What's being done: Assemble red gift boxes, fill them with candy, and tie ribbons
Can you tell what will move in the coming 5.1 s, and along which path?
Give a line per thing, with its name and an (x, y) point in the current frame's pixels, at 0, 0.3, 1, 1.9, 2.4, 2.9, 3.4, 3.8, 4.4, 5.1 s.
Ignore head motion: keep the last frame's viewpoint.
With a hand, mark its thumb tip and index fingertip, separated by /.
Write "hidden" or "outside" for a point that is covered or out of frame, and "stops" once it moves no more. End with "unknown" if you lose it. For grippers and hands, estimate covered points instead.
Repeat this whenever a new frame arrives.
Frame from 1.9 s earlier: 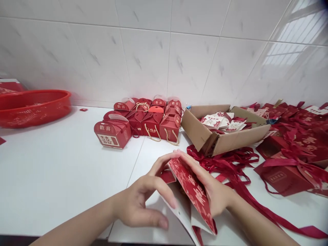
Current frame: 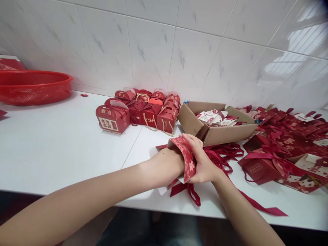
red floral gift box: (182, 161) (182, 158) (184, 156) (182, 157) (186, 153) (185, 149) stops
yellow wrapped candy: hidden hidden (159, 145) (151, 141) (156, 135) (157, 134) (152, 133) (143, 139) (143, 139) (153, 130)
right hand: (180, 182)/(182, 136) (181, 177)/(186, 133) (176, 174)/(196, 135) (177, 172)/(194, 137) (178, 168)/(198, 135) (176, 162)/(198, 131) (177, 164)/(201, 132) stops

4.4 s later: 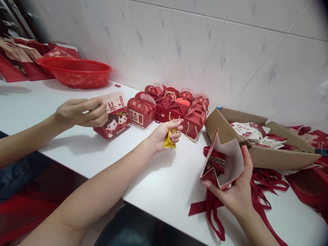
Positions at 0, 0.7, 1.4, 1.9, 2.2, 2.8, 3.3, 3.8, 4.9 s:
red floral gift box: (221, 162) (221, 162) (222, 161) (222, 161) (221, 162) (232, 182) (234, 180) (233, 177) (233, 175)
yellow wrapped candy: (171, 138) (184, 131) (188, 129) (186, 126) (186, 128) (190, 128) (190, 129) (189, 131) (190, 132)
left hand: (181, 122)/(182, 122) (183, 129)/(182, 118) (190, 128)/(189, 118) (187, 127)/(184, 124) (187, 129)/(189, 123) (188, 130)/(190, 124) (187, 128)/(192, 124) (188, 129)/(195, 129) (186, 134)/(193, 127)
right hand: (203, 178)/(244, 147) (203, 178)/(245, 147) (204, 178)/(242, 147) (204, 178)/(239, 147) (204, 178)/(240, 147) (211, 192)/(252, 158) (210, 191)/(259, 157) (207, 187)/(253, 155) (208, 185)/(251, 153)

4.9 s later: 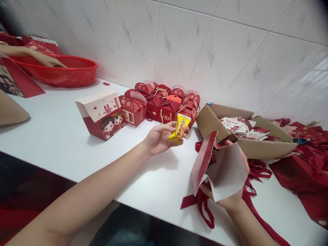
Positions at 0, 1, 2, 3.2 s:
red floral gift box: (219, 167) (215, 165) (212, 165) (210, 165)
left hand: (175, 131)/(182, 124) (181, 132)/(182, 124) (181, 131)/(186, 125) (184, 130)/(183, 126)

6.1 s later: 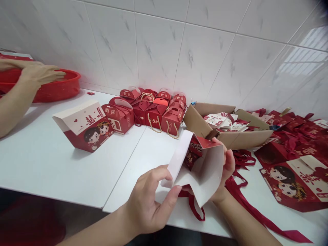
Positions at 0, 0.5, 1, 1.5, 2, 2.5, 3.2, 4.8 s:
red floral gift box: (197, 166) (199, 173) (196, 165) (194, 163) (194, 162) (181, 135) (178, 141) (176, 143)
left hand: (171, 186)/(174, 180) (174, 199)/(181, 203) (179, 188)/(185, 188) (172, 182)/(182, 174) (169, 181)/(183, 168) (172, 122)/(186, 120) (161, 137)/(165, 140) unknown
right hand: (186, 179)/(230, 151) (185, 197)/(231, 155) unknown

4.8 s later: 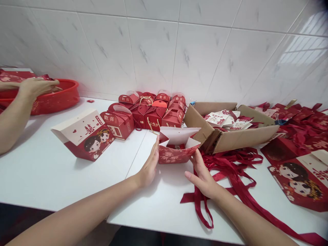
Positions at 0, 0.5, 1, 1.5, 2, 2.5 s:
red floral gift box: (178, 146) (182, 154) (182, 161) (180, 152) (184, 153) (184, 161)
right hand: (184, 173)/(193, 145) (182, 186)/(196, 146) (181, 193)/(189, 148) (185, 175)/(190, 148) (192, 163)/(192, 151) (194, 160)/(194, 150)

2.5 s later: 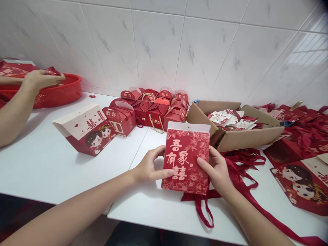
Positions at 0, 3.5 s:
red floral gift box: (186, 160) (188, 131)
red and cream gift box with cartoon couple: (87, 131) (189, 205)
left hand: (174, 174)/(177, 150) (185, 160)/(181, 158)
right hand: (197, 159)/(196, 149) (210, 171)/(187, 163)

